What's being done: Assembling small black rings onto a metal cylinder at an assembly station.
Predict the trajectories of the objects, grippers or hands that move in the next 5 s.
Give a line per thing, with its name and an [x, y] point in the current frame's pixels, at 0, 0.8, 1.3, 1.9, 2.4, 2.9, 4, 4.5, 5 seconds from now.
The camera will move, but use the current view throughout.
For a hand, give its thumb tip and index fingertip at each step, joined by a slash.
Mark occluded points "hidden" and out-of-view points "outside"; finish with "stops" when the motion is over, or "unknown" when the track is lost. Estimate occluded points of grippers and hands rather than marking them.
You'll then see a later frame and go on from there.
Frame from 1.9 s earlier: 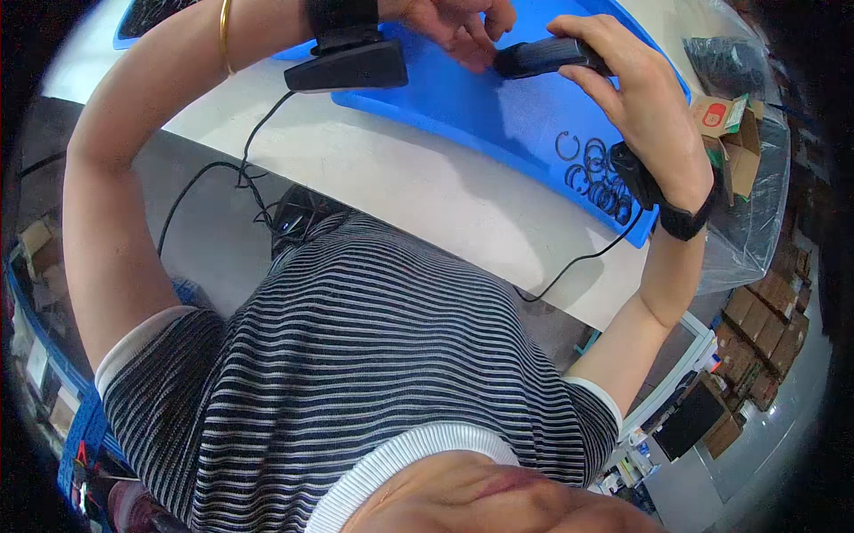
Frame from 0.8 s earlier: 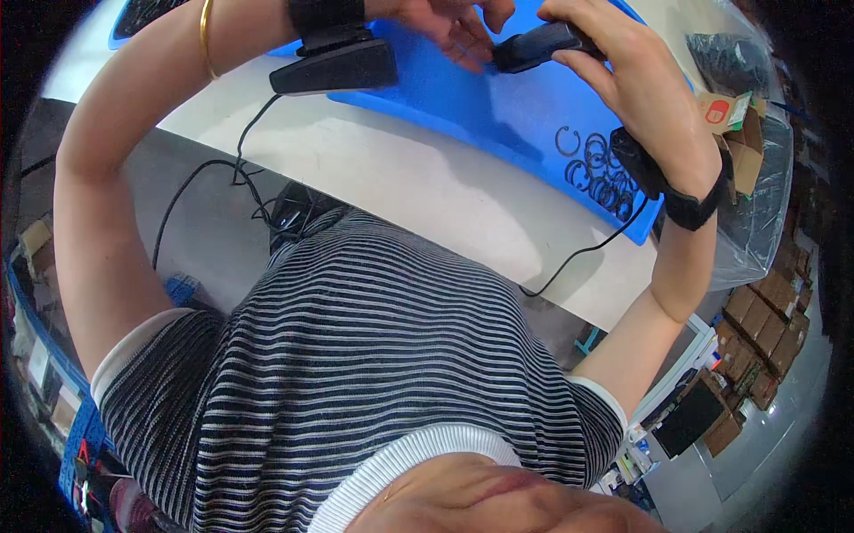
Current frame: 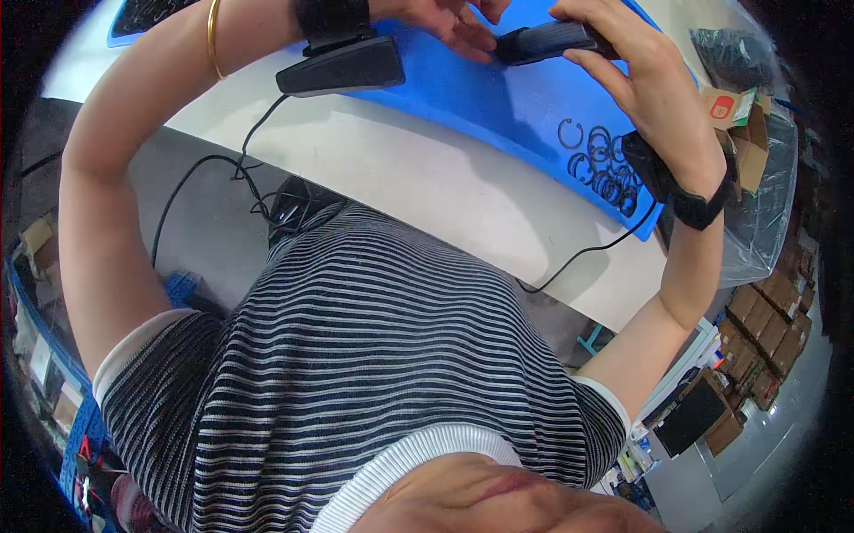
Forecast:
metal cylinder with stacked black rings: [550, 41] [548, 42] [553, 51] [564, 57] [569, 79] [612, 80] [564, 99] [555, 115] [571, 120]
left hand: [492, 15]/[487, 24] [495, 42]/[499, 27] [503, 46]/[504, 47] [484, 49]/[481, 53] [513, 40]/[514, 44] [537, 48]/[565, 15] [524, 106]/[551, 51] [515, 114]/[532, 70] [525, 122]/[544, 75]
right hand: [579, 53]/[566, 10] [578, 58]/[561, 13] [587, 68]/[577, 28] [598, 80]/[593, 40] [590, 112]/[595, 72] [618, 124]/[639, 72] [557, 138]/[563, 51] [563, 156]/[557, 79] [572, 164]/[566, 75]

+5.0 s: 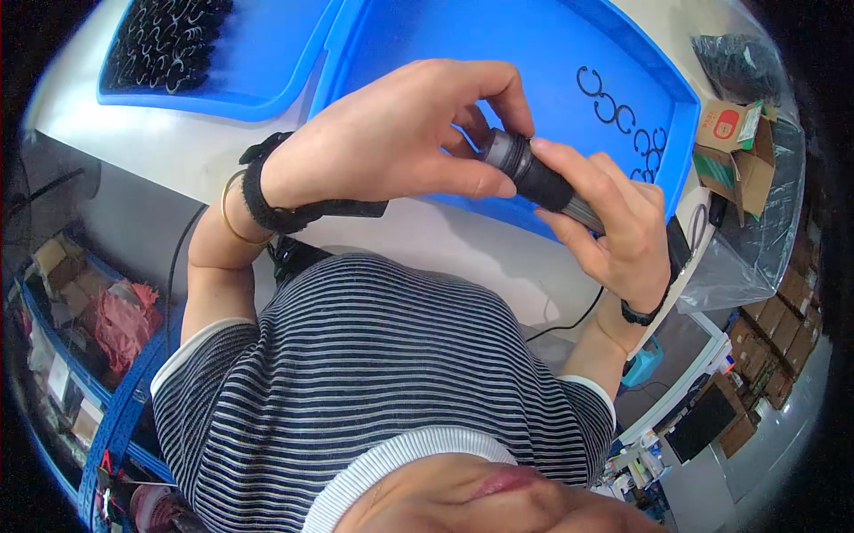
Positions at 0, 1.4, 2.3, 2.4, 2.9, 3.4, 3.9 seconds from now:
left hand: [493, 187]/[515, 133] [492, 198]/[523, 141] [488, 198]/[519, 143] [488, 198]/[517, 143] [490, 189]/[518, 143] [495, 190]/[517, 143] [496, 197]/[529, 144]

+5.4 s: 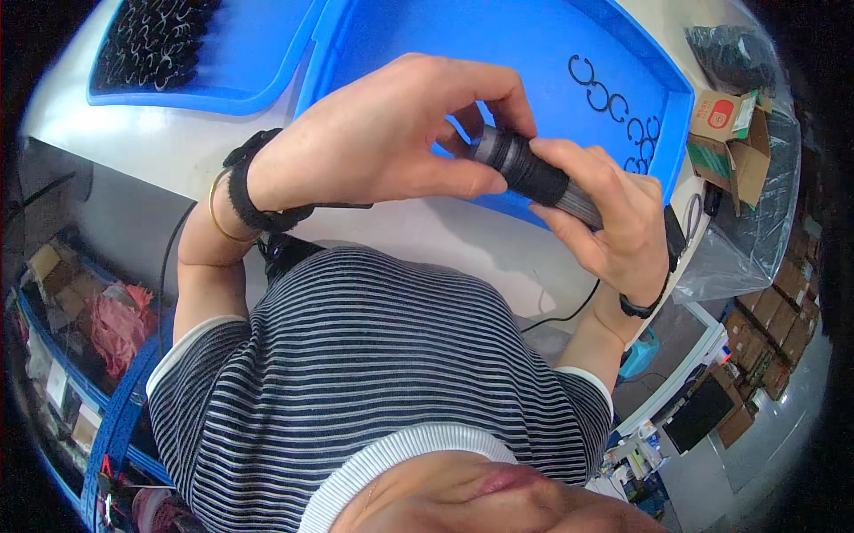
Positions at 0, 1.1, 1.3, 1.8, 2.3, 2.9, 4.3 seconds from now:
right hand: [541, 212]/[538, 137] [540, 214]/[521, 141] [551, 217]/[529, 147] [535, 216]/[514, 144] [534, 213]/[513, 142] [535, 215]/[524, 141] [533, 215]/[522, 143]

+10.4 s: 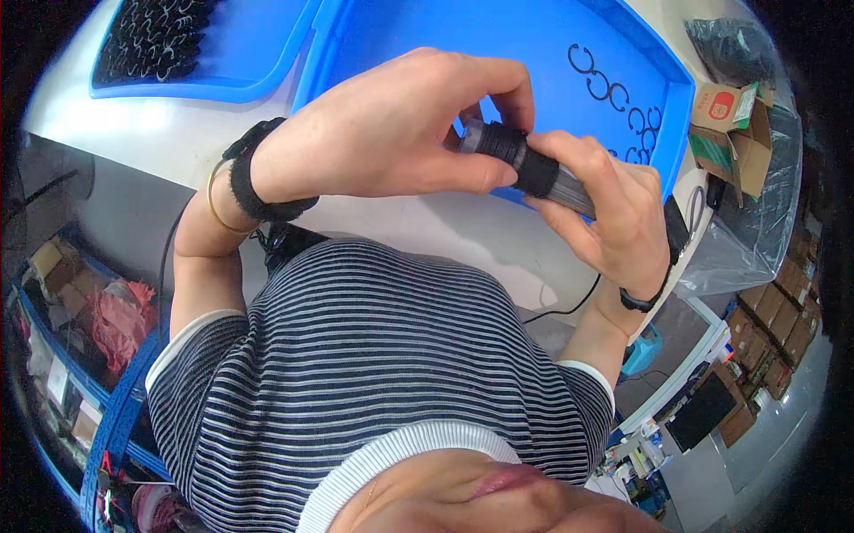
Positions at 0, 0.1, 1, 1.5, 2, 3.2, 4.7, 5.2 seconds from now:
right hand: [543, 200]/[543, 138] [543, 199]/[544, 137] [539, 202]/[540, 135] [537, 199]/[550, 131] [537, 200]/[551, 133] [535, 202]/[550, 132] [540, 205]/[533, 131] [520, 212]/[536, 136]

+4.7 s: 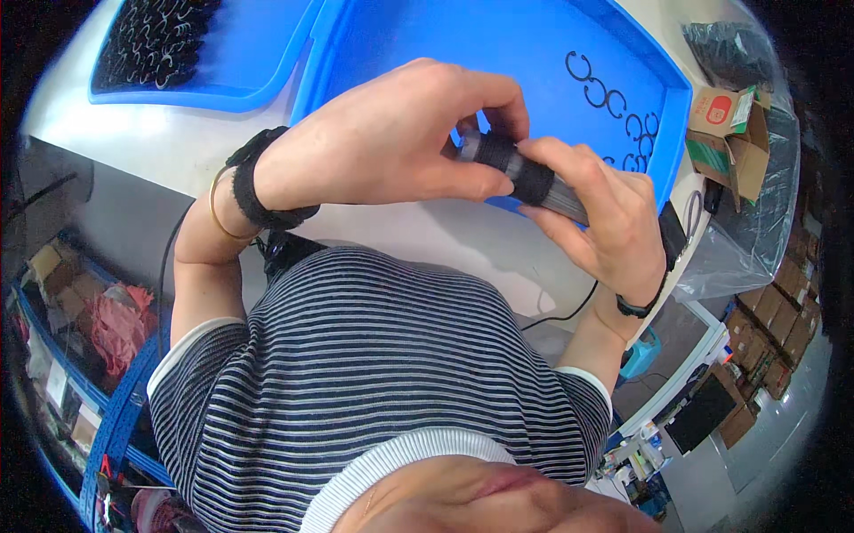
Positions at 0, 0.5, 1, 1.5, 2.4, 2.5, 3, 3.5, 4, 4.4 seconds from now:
right hand: [536, 212]/[527, 140] [516, 219]/[530, 145] [502, 203]/[521, 138] [518, 198]/[538, 141] [521, 197]/[544, 141] [522, 197]/[545, 142] [525, 196]/[545, 141] [522, 198]/[542, 142] [522, 198]/[543, 143] [513, 198]/[535, 141]

